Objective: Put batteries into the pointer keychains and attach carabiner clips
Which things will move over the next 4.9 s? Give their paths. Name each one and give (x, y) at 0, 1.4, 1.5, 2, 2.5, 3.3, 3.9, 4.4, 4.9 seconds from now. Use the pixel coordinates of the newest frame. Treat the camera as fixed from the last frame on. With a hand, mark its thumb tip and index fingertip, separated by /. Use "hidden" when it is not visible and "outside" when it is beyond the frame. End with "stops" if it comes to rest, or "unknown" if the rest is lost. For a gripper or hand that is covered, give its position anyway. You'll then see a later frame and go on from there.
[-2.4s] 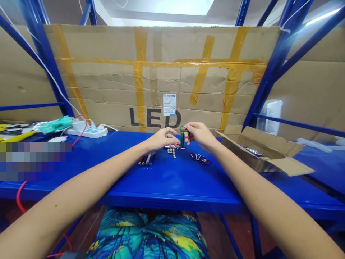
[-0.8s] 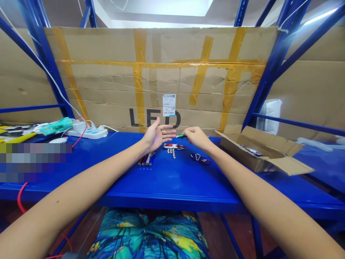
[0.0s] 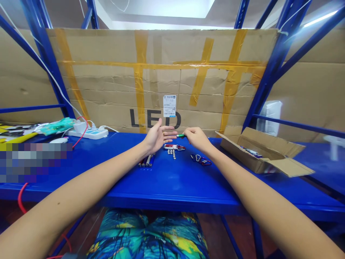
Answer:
green pointer keychain: (182, 136) (180, 136) (180, 136) (182, 135) (182, 134) (177, 137) (175, 135) (174, 139) (172, 143)
left hand: (162, 117)/(175, 129) (162, 117)/(175, 128) (162, 117)/(175, 128) (162, 118)/(176, 128) (161, 117)/(175, 127) (175, 129)/(176, 132) (171, 135)/(171, 133) (169, 137)/(171, 137) (168, 142)/(170, 142)
right hand: (186, 132)/(189, 138) (184, 133)/(183, 140) (184, 133)/(183, 140) (186, 131)/(190, 137) (186, 131)/(189, 137) (183, 134)/(181, 140) (182, 137)/(184, 136) (183, 140)/(179, 142) (181, 144)/(179, 147)

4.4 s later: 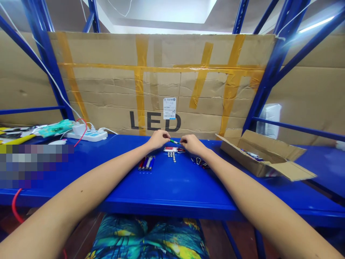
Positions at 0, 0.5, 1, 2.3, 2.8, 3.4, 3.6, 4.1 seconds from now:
blue pointer keychain: (151, 163) (151, 163) (151, 163) (157, 164) (171, 166) (184, 145) stops
left hand: (170, 140)/(171, 140) (169, 145)/(170, 145) (170, 145)/(172, 146) (156, 156)/(156, 155) (160, 161)/(158, 155) (176, 157)/(176, 160) (176, 159)/(176, 161) (169, 157)/(174, 160)
right hand: (183, 143)/(179, 144) (182, 146)/(179, 149) (182, 147)/(180, 150) (164, 163)/(162, 168) (176, 173)/(170, 171) (187, 151)/(183, 142) (186, 152)/(181, 144) (185, 152)/(184, 150)

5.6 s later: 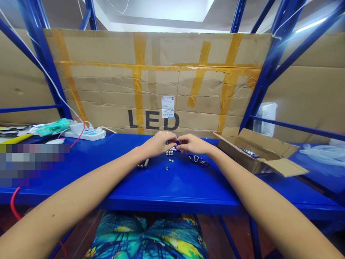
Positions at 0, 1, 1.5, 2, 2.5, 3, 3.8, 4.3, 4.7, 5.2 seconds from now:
small silver end cap: (167, 168) (167, 168) (167, 168) (167, 168) (167, 168) (167, 168) (168, 164) (173, 139) stops
silver button battery: (170, 160) (171, 159) (176, 147) hidden hidden hidden hidden hidden hidden hidden
silver button battery: (172, 161) (172, 161) (172, 161) (172, 161) (174, 153) (176, 145) hidden hidden hidden hidden
left hand: (177, 144)/(178, 144) (170, 160)/(171, 162) (174, 148)/(175, 148) (173, 154)/(174, 154) (172, 154)/(173, 155) (175, 145)/(177, 146) (166, 163)/(168, 165) (174, 141)/(173, 141) stops
right hand: (177, 149)/(175, 149) (183, 154)/(184, 154) (182, 154)/(180, 155) (185, 154)/(180, 155) (184, 154)/(181, 155) (180, 153)/(178, 154) (180, 147)/(175, 148) (179, 146)/(174, 145) (177, 142)/(177, 138) (176, 139)/(177, 143)

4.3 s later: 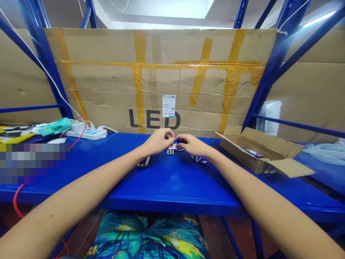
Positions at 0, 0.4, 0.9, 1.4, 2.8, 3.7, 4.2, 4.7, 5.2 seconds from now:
blue pointer keychain: (177, 140) (179, 138) (177, 139) (177, 139) (179, 141) (166, 132) (176, 138) stops
carabiner clip: hidden hidden hidden hidden (193, 157) (190, 154) (183, 140) (182, 137) (182, 136)
left hand: (175, 140)/(174, 141) (175, 137)/(174, 139) (176, 139)/(175, 140) (176, 139)/(175, 141) (178, 143)/(178, 145) (169, 124)/(167, 128) (179, 139)/(178, 140) (178, 139)/(179, 141) (176, 142)/(178, 131)
right hand: (180, 145)/(175, 145) (178, 141)/(178, 137) (177, 139)/(177, 142) (179, 139)/(176, 141) (179, 142)/(184, 146) (188, 154)/(190, 154) (179, 138)/(183, 141) (181, 138)/(183, 138) (182, 136)/(182, 139)

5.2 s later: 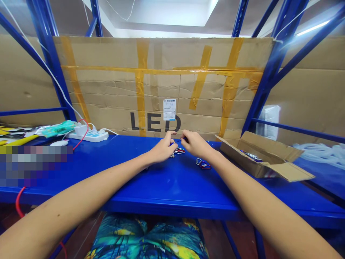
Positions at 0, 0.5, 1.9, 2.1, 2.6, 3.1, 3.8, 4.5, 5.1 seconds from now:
carabiner clip: (182, 139) hidden hidden (187, 149) hidden hidden hidden hidden hidden
left hand: (176, 145)/(178, 134) (178, 145)/(178, 137) (175, 141)/(175, 140) (178, 142)/(178, 141) (160, 117)/(173, 129) (161, 118)/(174, 131) (161, 120)/(174, 133) stops
right hand: (182, 139)/(182, 142) (179, 144)/(176, 144) (179, 142)/(179, 145) (178, 142)/(180, 149) (181, 140)/(181, 146) (181, 139)/(184, 146) (179, 135)/(187, 145) (177, 136)/(186, 147) (178, 137)/(188, 145)

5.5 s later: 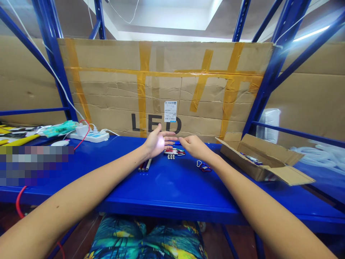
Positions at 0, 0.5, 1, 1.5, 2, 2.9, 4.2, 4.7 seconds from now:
left hand: (161, 122)/(175, 134) (162, 123)/(176, 134) (162, 123)/(176, 134) (162, 122)/(176, 134) (163, 123)/(176, 135) (162, 123)/(175, 134) (180, 143)/(179, 144) (172, 142)/(172, 140)
right hand: (179, 138)/(188, 147) (178, 138)/(188, 147) (178, 138)/(188, 147) (178, 137)/(188, 147) (179, 139)/(187, 148) (178, 141)/(187, 148) (176, 143)/(179, 148) (181, 143)/(185, 141)

